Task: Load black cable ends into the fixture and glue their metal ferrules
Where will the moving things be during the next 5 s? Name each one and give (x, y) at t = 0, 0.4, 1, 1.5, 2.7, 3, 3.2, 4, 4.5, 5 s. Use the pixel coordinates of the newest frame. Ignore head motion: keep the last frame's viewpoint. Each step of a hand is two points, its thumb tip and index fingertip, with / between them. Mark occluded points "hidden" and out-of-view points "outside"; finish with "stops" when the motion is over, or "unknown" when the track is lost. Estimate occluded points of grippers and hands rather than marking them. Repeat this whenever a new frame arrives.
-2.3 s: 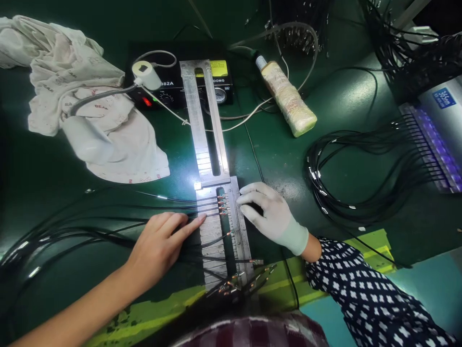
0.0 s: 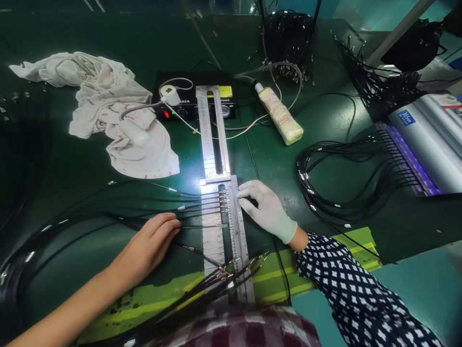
black cable with metal ferrule: (184, 227) (189, 223) (191, 220) (190, 221) (189, 216) (196, 219) stops
black cable with metal ferrule: (189, 248) (189, 248) (189, 248) (189, 248) (189, 248) (172, 249) (173, 238) (189, 224) stops
left hand: (180, 231)/(187, 224) (189, 230)/(206, 220) (192, 227)/(209, 215) (190, 230)/(207, 218) (198, 226)/(213, 216) (164, 254)/(175, 247) (164, 247)/(170, 240) (198, 232)/(204, 223) (195, 233)/(208, 222) (182, 240)/(202, 225)

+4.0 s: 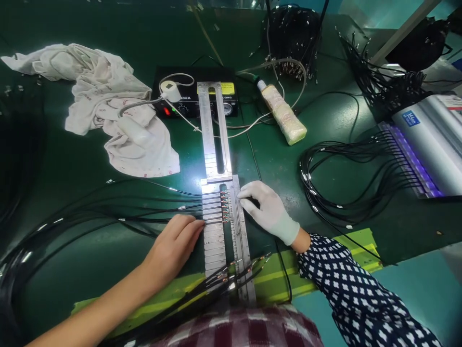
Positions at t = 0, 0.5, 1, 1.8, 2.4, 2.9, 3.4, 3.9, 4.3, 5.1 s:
slotted metal fixture: (219, 186) (219, 186) (219, 186) (219, 186) (219, 186) (219, 186) (219, 186) (219, 186) (223, 193) (227, 169)
black cable with metal ferrule: (189, 225) (189, 225) (189, 227) (205, 225) (205, 225) (205, 225) (205, 225) hidden hidden hidden
black cable with metal ferrule: (182, 248) (182, 248) (182, 248) (190, 234) (190, 233) (188, 233) (188, 234) (191, 227) hidden hidden
left hand: (198, 232)/(205, 224) (196, 234)/(209, 222) (183, 241)/(203, 226) (200, 242)/(212, 234) (198, 238)/(214, 228) (200, 239)/(214, 230) (197, 239)/(212, 229) (199, 224)/(210, 214) (210, 180)/(206, 178) outside
right hand: (243, 199)/(239, 200) (243, 199)/(238, 200) (244, 200)/(238, 201) (243, 204)/(238, 204) (243, 205)/(238, 203) (242, 204)/(239, 204) (243, 204)/(239, 204) (230, 205)/(231, 189) (236, 197)/(232, 185) (242, 180)/(240, 170)

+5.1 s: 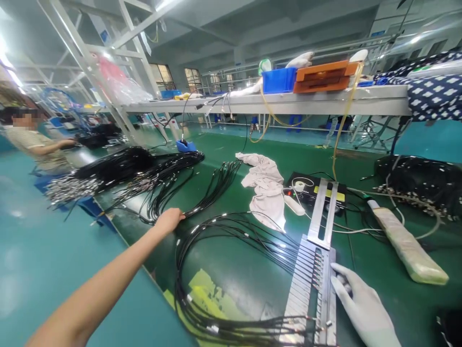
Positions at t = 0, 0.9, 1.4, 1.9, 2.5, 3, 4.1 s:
black cable with metal ferrule: hidden hidden hidden hidden (279, 278) (296, 281) (288, 291)
left hand: (191, 211)/(190, 206) (225, 297)/(226, 290) (234, 210)/(228, 215) unknown
right hand: (333, 276)/(330, 265) (334, 279)/(328, 268) (335, 280)/(328, 269) (335, 283)/(329, 271) (336, 291)/(331, 277) (345, 294)/(328, 292) (325, 307)/(327, 312)

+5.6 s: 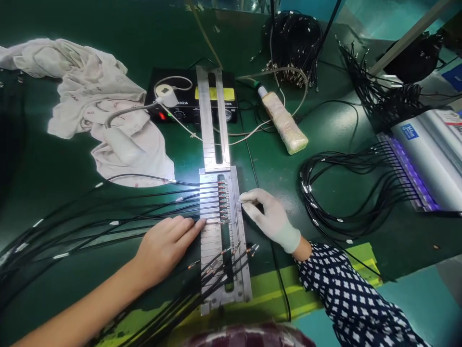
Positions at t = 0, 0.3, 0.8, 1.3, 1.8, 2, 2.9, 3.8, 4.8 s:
bunch of black cables: (166, 316) (166, 316) (166, 316) (166, 316) outside outside (77, 288) (42, 325) (75, 319)
left hand: (191, 232)/(207, 222) (193, 236)/(208, 225) (188, 236)/(205, 224) (183, 253)/(195, 234) (207, 278)/(213, 272) (198, 311)/(196, 274) (83, 299)/(94, 269) (186, 281)/(192, 277) (90, 256)/(93, 237)
right hand: (246, 204)/(240, 201) (245, 203)/(239, 202) (245, 203)/(239, 204) (241, 223)/(233, 218) (243, 244)/(232, 233) (225, 295)/(217, 253) (209, 288)/(202, 265) (249, 207)/(242, 206) (247, 208)/(240, 209)

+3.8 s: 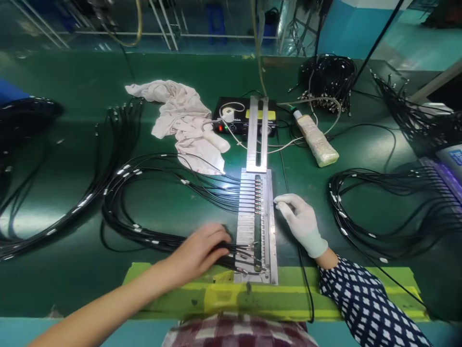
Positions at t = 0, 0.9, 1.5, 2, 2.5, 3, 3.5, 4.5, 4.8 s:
bunch of black cables: (155, 241) (176, 238) stops
black cable with metal ferrule: hidden (192, 195) (223, 215) (226, 211) (224, 213) (226, 208) stops
black cable with metal ferrule: hidden hidden (242, 222) (242, 222) (242, 222) (232, 219) (232, 217) (237, 216) (237, 216)
black cable with metal ferrule: hidden hidden hidden hidden hidden hidden (238, 247) (231, 248) (231, 234)
left hand: (231, 248)/(234, 249) (191, 203)/(195, 192) (232, 220)/(239, 218) (231, 216)/(249, 215) (231, 226)/(247, 218) (244, 228)/(251, 222) (235, 229)/(243, 223) (233, 249)/(235, 249) (235, 236)/(247, 233)

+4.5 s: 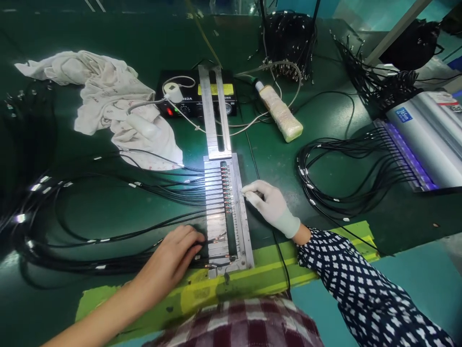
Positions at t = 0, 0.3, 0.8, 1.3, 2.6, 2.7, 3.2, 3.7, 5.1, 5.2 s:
black cable with metal ferrule: (199, 245) (194, 232) (194, 222) (192, 224) (196, 219) stops
black cable with metal ferrule: hidden hidden hidden hidden hidden hidden (185, 259) (182, 263) (164, 254) (156, 245)
left hand: (200, 246)/(204, 245) (200, 233)/(213, 226) (206, 229)/(223, 217) (201, 234)/(218, 220) (206, 235)/(225, 222) (203, 236)/(222, 222) (193, 252)/(201, 244) (189, 269)/(198, 262) (164, 259)/(168, 253) (154, 256)/(158, 248)
right hand: (249, 194)/(242, 195) (246, 193)/(241, 194) (245, 194)/(241, 195) (247, 195)/(241, 196) (245, 198)/(239, 200) (245, 198)/(240, 200) (248, 204)/(242, 206) stops

